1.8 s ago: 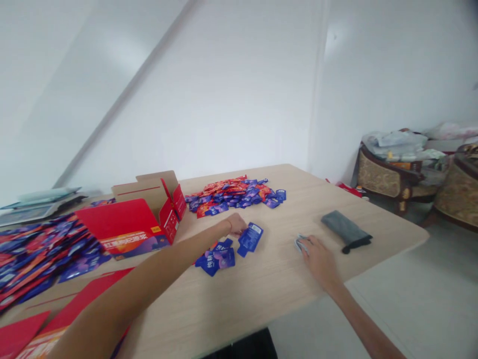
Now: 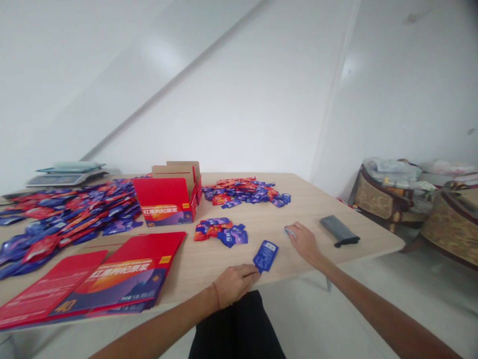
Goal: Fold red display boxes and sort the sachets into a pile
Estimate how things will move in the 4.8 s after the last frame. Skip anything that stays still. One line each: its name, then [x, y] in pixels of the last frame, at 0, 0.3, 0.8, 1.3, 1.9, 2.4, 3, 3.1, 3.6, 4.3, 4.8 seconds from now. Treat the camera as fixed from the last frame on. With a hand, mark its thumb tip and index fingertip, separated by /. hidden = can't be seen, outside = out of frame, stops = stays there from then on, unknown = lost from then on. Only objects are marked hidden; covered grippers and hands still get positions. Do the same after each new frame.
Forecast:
small grey wiping cloth: [289, 231] [262, 250] [259, 257] [269, 244] [258, 254] [259, 253] [270, 238] [276, 229] [291, 233] stops
left hand: [253, 284]/[262, 278] [253, 283]/[262, 278] [254, 283]/[262, 279] [253, 283]/[262, 277] [253, 282]/[261, 278] [253, 282]/[262, 279] [253, 282]/[262, 277] [253, 282]/[262, 276] [258, 287]/[255, 288] [249, 267]/[247, 272] [253, 283]/[258, 282]
right hand: [292, 234]/[287, 232] [268, 254]/[262, 253] [261, 264]/[259, 264] [273, 248]/[271, 249] [262, 259]/[259, 259] [262, 259]/[261, 261] [273, 237]/[270, 237] [278, 232]/[275, 232] [294, 237]/[289, 234] [295, 237]/[290, 235] [291, 235]/[286, 233]

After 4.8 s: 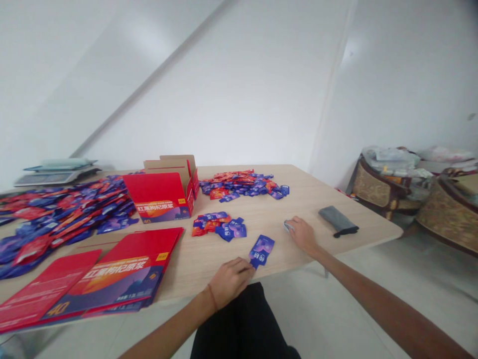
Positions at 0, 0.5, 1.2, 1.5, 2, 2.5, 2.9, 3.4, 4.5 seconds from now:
small grey wiping cloth: [288, 225] [251, 253] [265, 240] [267, 232] [252, 254] [258, 244] [265, 237] [300, 222] [309, 224]
left hand: [252, 277]/[257, 275] [251, 278]/[254, 276] [251, 279]/[255, 274] [250, 279]/[254, 274] [251, 278]/[254, 276] [250, 280]/[255, 274] [250, 280]/[255, 274] [250, 279]/[256, 274] [266, 254]/[263, 237]
right hand: [290, 227]/[285, 225] [254, 261]/[253, 261] [268, 243]/[265, 244] [268, 237]/[264, 236] [255, 261]/[254, 260] [261, 250]/[259, 249] [269, 241]/[265, 241] [302, 222]/[298, 221] [313, 228]/[308, 226]

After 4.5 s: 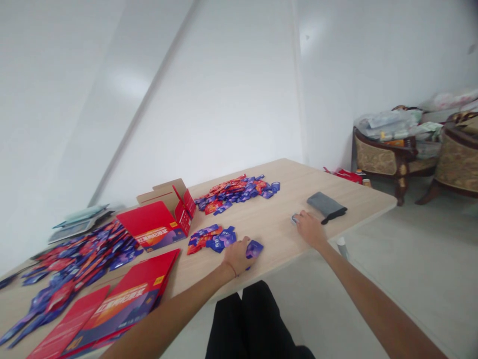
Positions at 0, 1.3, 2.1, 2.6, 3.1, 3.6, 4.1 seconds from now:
blue-purple sachet: [254, 249] [229, 239] hidden hidden hidden hidden hidden
left hand: [253, 259]/[249, 242] [223, 239]/[233, 231] [249, 279]/[256, 261] stops

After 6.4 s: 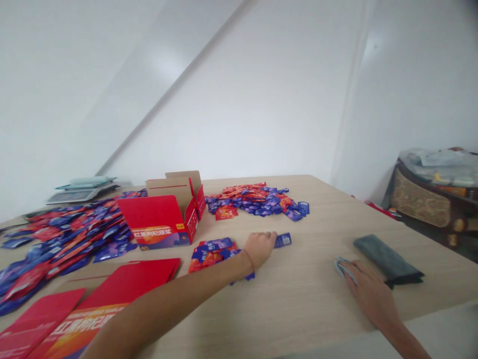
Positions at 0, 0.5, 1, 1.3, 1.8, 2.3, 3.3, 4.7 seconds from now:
blue-purple sachet: [282, 240] [286, 307] [289, 330] [285, 328] [287, 311] [286, 310] [286, 307] [284, 306]
left hand: [270, 251]/[275, 248] [274, 290]/[274, 296] [280, 341]/[278, 335] outside/[276, 358] [272, 338]/[276, 337] [272, 338]/[275, 336] [271, 337]/[276, 335] [226, 322]/[237, 306]

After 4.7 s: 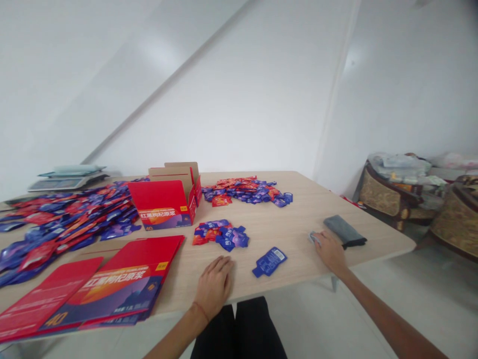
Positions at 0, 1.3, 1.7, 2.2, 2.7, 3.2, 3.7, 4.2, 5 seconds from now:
small grey wiping cloth: [314, 238] [284, 241] [262, 263] [263, 263] [262, 263] [280, 246] [261, 263] stops
left hand: [226, 274]/[235, 264] [253, 287]/[264, 279] stops
right hand: [317, 241]/[314, 236] [286, 243]/[280, 240] [268, 266]/[264, 269] [268, 267]/[264, 269] [267, 267]/[265, 270] [285, 247]/[278, 247] [264, 268]/[262, 270] stops

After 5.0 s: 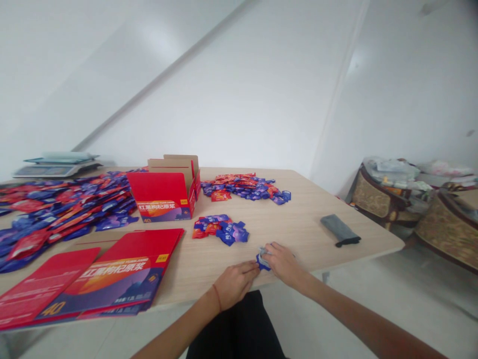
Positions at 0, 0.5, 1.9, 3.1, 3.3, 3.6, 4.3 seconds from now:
small grey wiping cloth: [263, 255] [263, 255] [295, 238] stops
right hand: [266, 261]/[265, 262] [267, 261]/[264, 262] [295, 240]/[290, 239] [297, 244]/[291, 239] stops

